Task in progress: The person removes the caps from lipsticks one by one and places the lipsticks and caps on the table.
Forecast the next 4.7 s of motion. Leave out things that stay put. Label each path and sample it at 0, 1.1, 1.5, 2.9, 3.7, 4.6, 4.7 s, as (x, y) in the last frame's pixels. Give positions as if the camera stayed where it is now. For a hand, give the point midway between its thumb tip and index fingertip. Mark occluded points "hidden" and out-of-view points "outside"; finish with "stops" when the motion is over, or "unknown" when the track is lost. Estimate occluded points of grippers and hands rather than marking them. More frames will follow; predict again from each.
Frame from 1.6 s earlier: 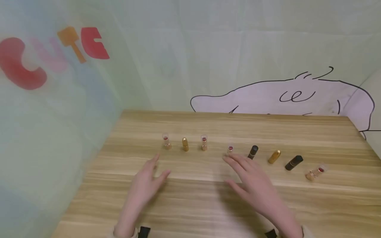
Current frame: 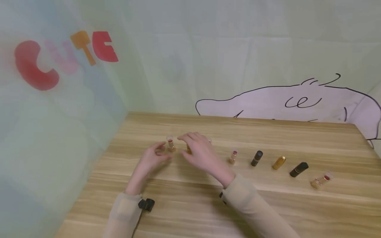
rose-gold lipstick: (172, 146) (169, 145) hidden (168, 149) (169, 150) (166, 152) (166, 151)
left hand: (162, 148) (166, 147) (165, 147) (165, 149) (165, 152) (161, 156) (161, 156)
right hand: (172, 144) (161, 138) (160, 143) (163, 146) (164, 147) (162, 142) (162, 142)

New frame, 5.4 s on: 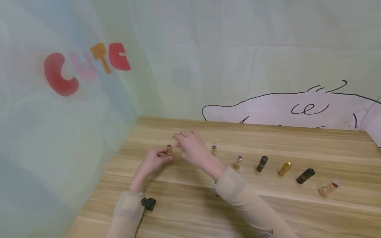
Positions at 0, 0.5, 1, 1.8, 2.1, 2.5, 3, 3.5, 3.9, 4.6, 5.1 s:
clear lipstick cap: (176, 142) (176, 148) hidden hidden hidden hidden hidden hidden hidden (171, 170) hidden
left hand: (166, 155) (166, 151) (166, 152) (166, 154) (165, 154) (166, 154) (165, 154) (164, 152) (161, 150) (170, 151) (182, 152)
right hand: (169, 141) (170, 148) (167, 160) (164, 164) (162, 163) (160, 163) (161, 164) (161, 165) (162, 161) (178, 148) (185, 146)

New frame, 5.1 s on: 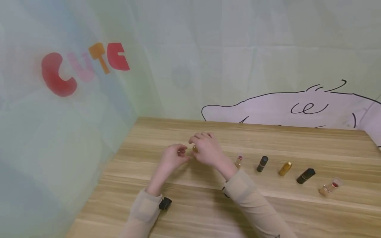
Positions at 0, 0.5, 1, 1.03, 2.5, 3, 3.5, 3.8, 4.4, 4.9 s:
gold lipstick cap: (194, 149) (195, 148) (195, 148) (195, 148) (194, 146) (195, 145) (196, 142) (199, 142) (197, 157) (194, 163)
left hand: (182, 153) (188, 154) (188, 155) (188, 155) (188, 156) (187, 156) (188, 157) (187, 157) (186, 155) (184, 155)
right hand: (184, 147) (186, 147) (186, 148) (186, 148) (186, 147) (186, 146) (188, 143) (190, 142) (189, 157) (186, 164)

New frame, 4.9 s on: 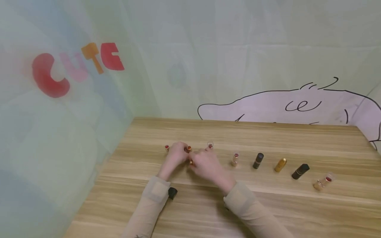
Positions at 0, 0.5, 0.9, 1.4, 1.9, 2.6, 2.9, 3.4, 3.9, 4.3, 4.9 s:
left hand: (181, 154) (182, 153) (182, 154) (183, 154) (182, 154) (182, 154) (183, 152) (187, 148) (194, 146) (201, 146) (201, 152)
right hand: (184, 163) (182, 164) (183, 164) (183, 164) (183, 164) (183, 165) (183, 164) (185, 162) (198, 145) (204, 140) (202, 143)

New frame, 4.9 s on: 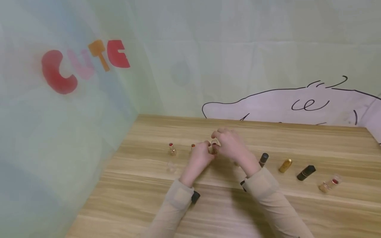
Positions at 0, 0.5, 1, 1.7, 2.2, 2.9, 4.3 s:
clear lipstick cap: (215, 142) (214, 143) (214, 143) (214, 143) (216, 142) (217, 139) (229, 139)
right hand: (206, 142) (205, 143) (205, 143) (206, 145) (207, 144) (208, 138) (214, 138)

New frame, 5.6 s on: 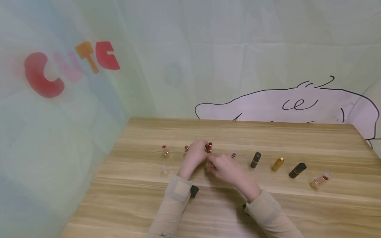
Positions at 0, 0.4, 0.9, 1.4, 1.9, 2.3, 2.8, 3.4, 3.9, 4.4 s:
left hand: (202, 152) (202, 152) (201, 152) (200, 153) (201, 153) (201, 153) (201, 152) (205, 144) (212, 141) (222, 156)
right hand: (200, 166) (200, 166) (200, 166) (200, 165) (200, 166) (199, 165) (199, 165) (199, 162) (211, 152) (225, 146)

